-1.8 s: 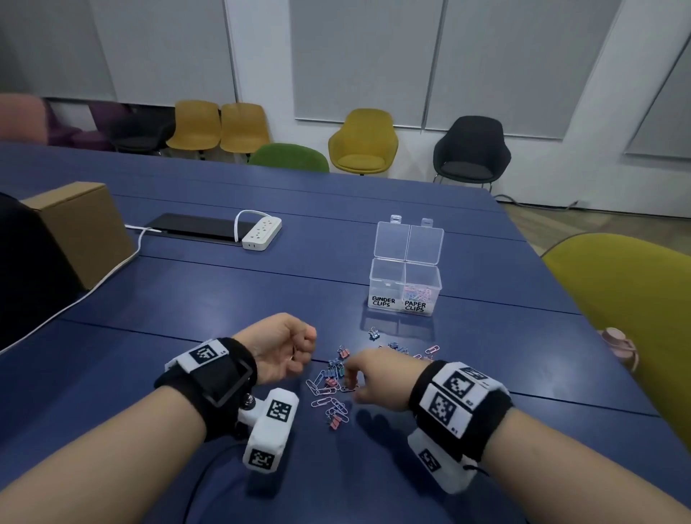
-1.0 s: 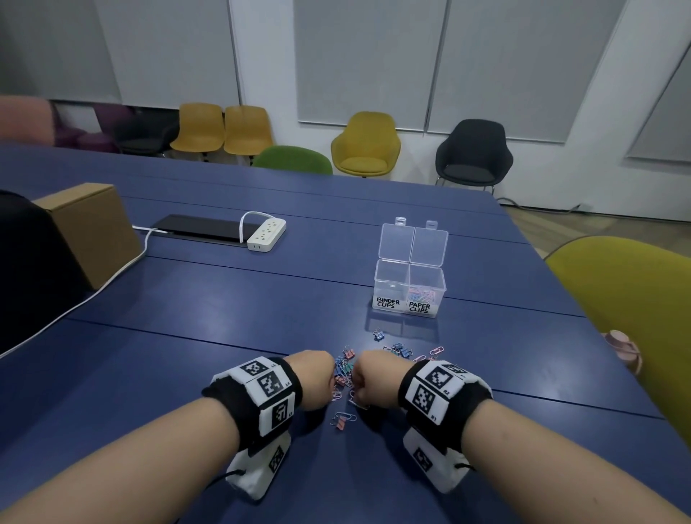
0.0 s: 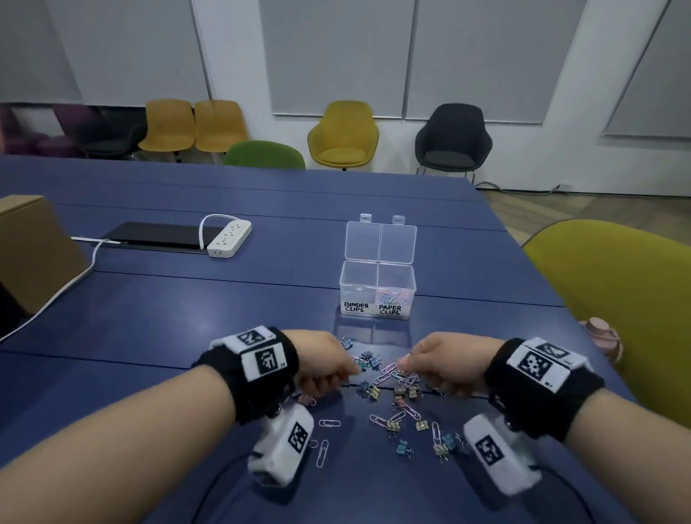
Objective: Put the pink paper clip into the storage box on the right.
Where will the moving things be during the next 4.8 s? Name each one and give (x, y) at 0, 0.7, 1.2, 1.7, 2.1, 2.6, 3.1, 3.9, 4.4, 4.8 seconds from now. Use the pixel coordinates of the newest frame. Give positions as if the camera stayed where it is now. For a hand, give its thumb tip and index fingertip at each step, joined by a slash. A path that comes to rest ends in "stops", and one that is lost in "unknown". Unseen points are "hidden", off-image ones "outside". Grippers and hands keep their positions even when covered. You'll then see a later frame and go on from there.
left hand: (359, 370)/(343, 376) (374, 217)/(393, 250) (352, 257)/(365, 273) (380, 293)/(375, 300) (381, 345)/(388, 345) (384, 376)/(383, 362) (392, 344)/(398, 344) (400, 383)/(402, 375) (394, 380)/(390, 383) (394, 381)/(389, 384)
right hand: (397, 363)/(423, 373) (411, 216)/(412, 235) (423, 264)/(424, 265) (425, 327)/(415, 324) (411, 376)/(409, 355) (412, 377)/(410, 365) (422, 357)/(426, 350) (429, 432)/(446, 420) (478, 422)/(479, 420) (473, 449)/(475, 433)

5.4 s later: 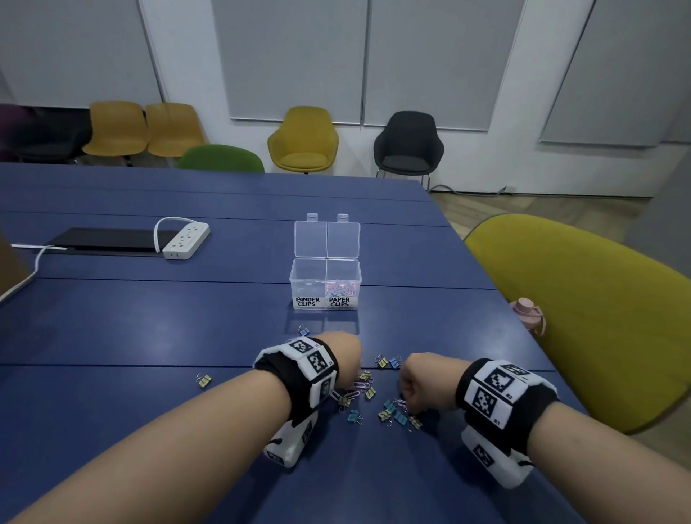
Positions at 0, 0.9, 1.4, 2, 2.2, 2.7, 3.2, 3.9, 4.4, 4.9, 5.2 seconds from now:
bunch of pink paper clips: hidden hidden hidden hidden (264, 351) (218, 370) hidden hidden hidden (237, 388) (172, 379)
bunch of pink and blue paper clips: hidden hidden hidden (343, 379) (356, 339) hidden hidden hidden hidden hidden (296, 367)
left hand: (349, 362)/(339, 365) (336, 336)/(322, 349) (328, 391)/(323, 389) (294, 380)/(287, 376) (262, 359)/(254, 355) (222, 353)/(217, 355) (249, 399)/(244, 394) (252, 404)/(234, 398) (248, 396)/(230, 396) (245, 380)/(231, 395) (182, 361)/(178, 366)
right hand: (411, 403)/(418, 403) (363, 348)/(368, 355) (358, 388)/(364, 379) (350, 375)/(354, 377) (351, 336)/(361, 332) (300, 368)/(302, 367) (267, 440)/(286, 390) (288, 417)/(293, 386) (289, 406)/(299, 403) (297, 408)/(310, 412) (292, 363)/(300, 362)

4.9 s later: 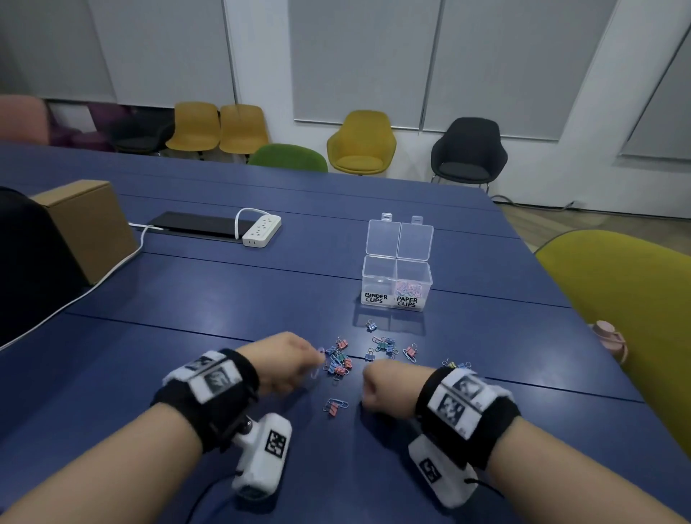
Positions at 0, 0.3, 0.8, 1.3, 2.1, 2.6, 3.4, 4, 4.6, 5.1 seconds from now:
bunch of pink paper clips: (317, 368) (269, 350) hidden hidden hidden hidden hidden (281, 313) (292, 348) (308, 339)
bunch of pink and blue paper clips: hidden (374, 357) hidden hidden hidden hidden hidden hidden hidden (379, 340)
left hand: (324, 362)/(313, 373) (279, 335)/(272, 340) (332, 355)/(348, 359) (315, 375)/(340, 368) (327, 378)/(332, 366) (329, 373)/(334, 371) (318, 352)/(315, 358) (285, 311)/(273, 316) (306, 331)/(304, 334) (318, 324)/(331, 318)
right hand: (369, 396)/(383, 401) (369, 352)/(378, 352) (348, 345)/(345, 346) (369, 358)/(346, 351) (375, 352)/(352, 350) (353, 366)/(357, 360) (347, 358)/(347, 352) (356, 392)/(358, 387) (334, 403)/(341, 400) (376, 350)/(385, 349)

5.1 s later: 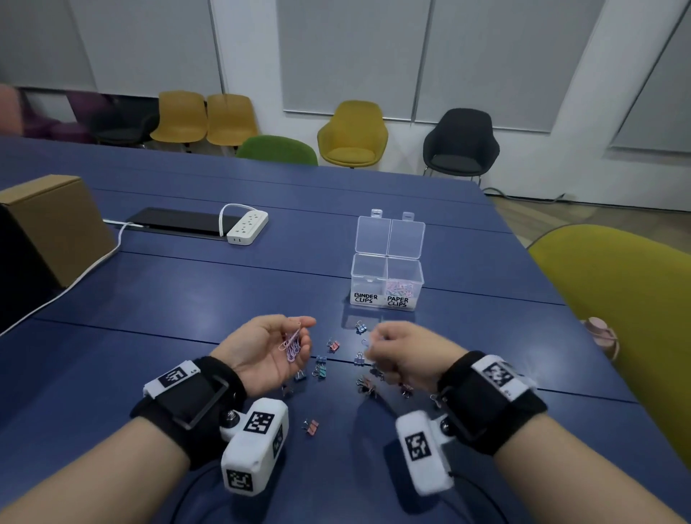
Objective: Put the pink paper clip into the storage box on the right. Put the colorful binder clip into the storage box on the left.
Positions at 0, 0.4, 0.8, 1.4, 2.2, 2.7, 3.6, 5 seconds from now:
bunch of pink paper clips: (292, 346) hidden hidden hidden (320, 336) (304, 336) hidden hidden
bunch of pink and blue paper clips: (367, 346) (437, 331) hidden hidden hidden (418, 327) hidden hidden
left hand: (303, 330)/(316, 323) (345, 302)/(348, 316) (374, 331)/(369, 336) (357, 329)/(355, 339) (335, 323)/(333, 323) (319, 322)/(317, 319) (359, 348)/(360, 356) (384, 221)/(400, 240)
right hand: (364, 356)/(374, 355) (425, 319)/(423, 317) (420, 323)/(405, 331) (419, 346)/(427, 348) (394, 367)/(402, 357) (417, 320)/(419, 319) (418, 218)/(427, 235) (463, 307)/(471, 316)

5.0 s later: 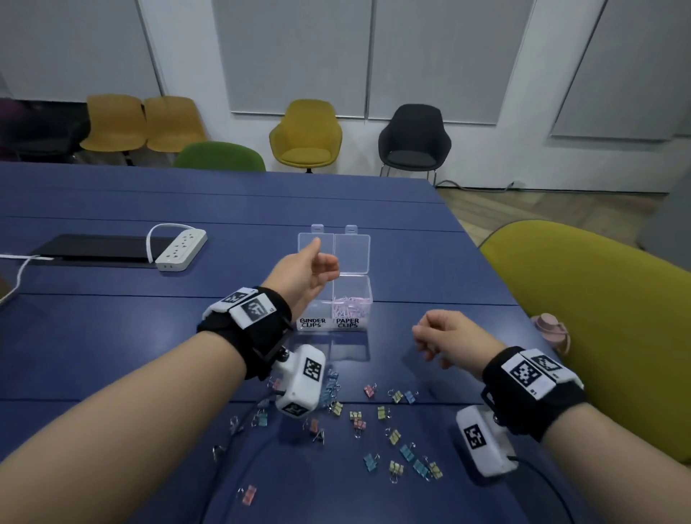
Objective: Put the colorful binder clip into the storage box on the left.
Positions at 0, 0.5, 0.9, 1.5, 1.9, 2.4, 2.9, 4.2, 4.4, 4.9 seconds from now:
bunch of yellow and blue binder clips: hidden (215, 430) (236, 423) (233, 408) (232, 398) (230, 386) (224, 420) (299, 278) (313, 282) hidden
bunch of teal and yellow binder clips: (416, 463) (416, 463) (364, 437) (369, 433) (380, 424) (394, 413) (408, 401) (348, 291) (341, 278) hidden
left hand: (321, 241)/(340, 261) (207, 473)/(205, 396) (239, 452)/(246, 405) (252, 424)/(259, 420) (241, 408)/(254, 414) (219, 389)/(222, 379) (251, 377)/(233, 409) (296, 276)/(299, 275) (312, 265)/(317, 266) (280, 284)/(281, 287)
right hand: (414, 326)/(422, 337) (418, 506)/(419, 437) (366, 451)/(368, 425) (368, 452)/(377, 425) (375, 452)/(374, 411) (394, 429)/(394, 422) (402, 380)/(404, 388) (370, 322)/(362, 331) (341, 292)/(342, 291) (338, 264)/(330, 260)

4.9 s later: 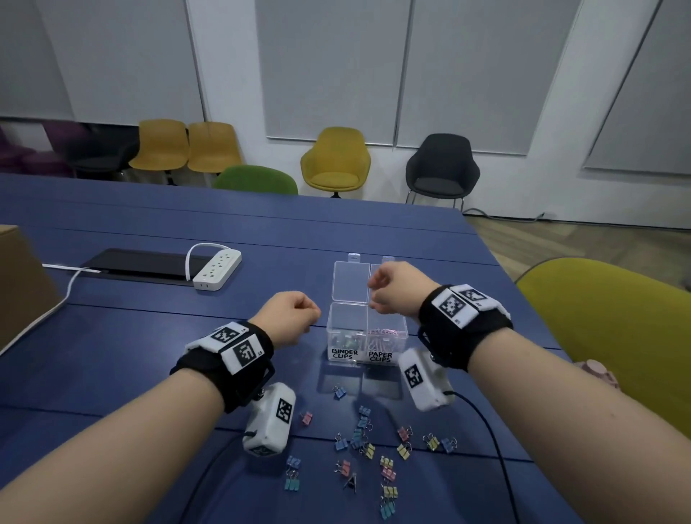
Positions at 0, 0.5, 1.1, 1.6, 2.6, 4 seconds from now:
small bunch of colorful binder clips: (432, 442) (433, 445) (398, 427) (409, 426) (436, 423) hidden
bunch of blue binder clips: (293, 473) (293, 473) (293, 473) (293, 473) (293, 473) (297, 389)
left hand: (315, 312)/(317, 316) (316, 422)/(324, 381) (334, 411)/(335, 400) (334, 416)/(330, 404) (332, 443)/(292, 444) (307, 379)/(315, 380)
right hand: (375, 296)/(367, 291) (425, 489)/(422, 428) (395, 444)/(395, 431) (399, 438)/(394, 424) (417, 404)/(436, 410) (358, 301)/(354, 296)

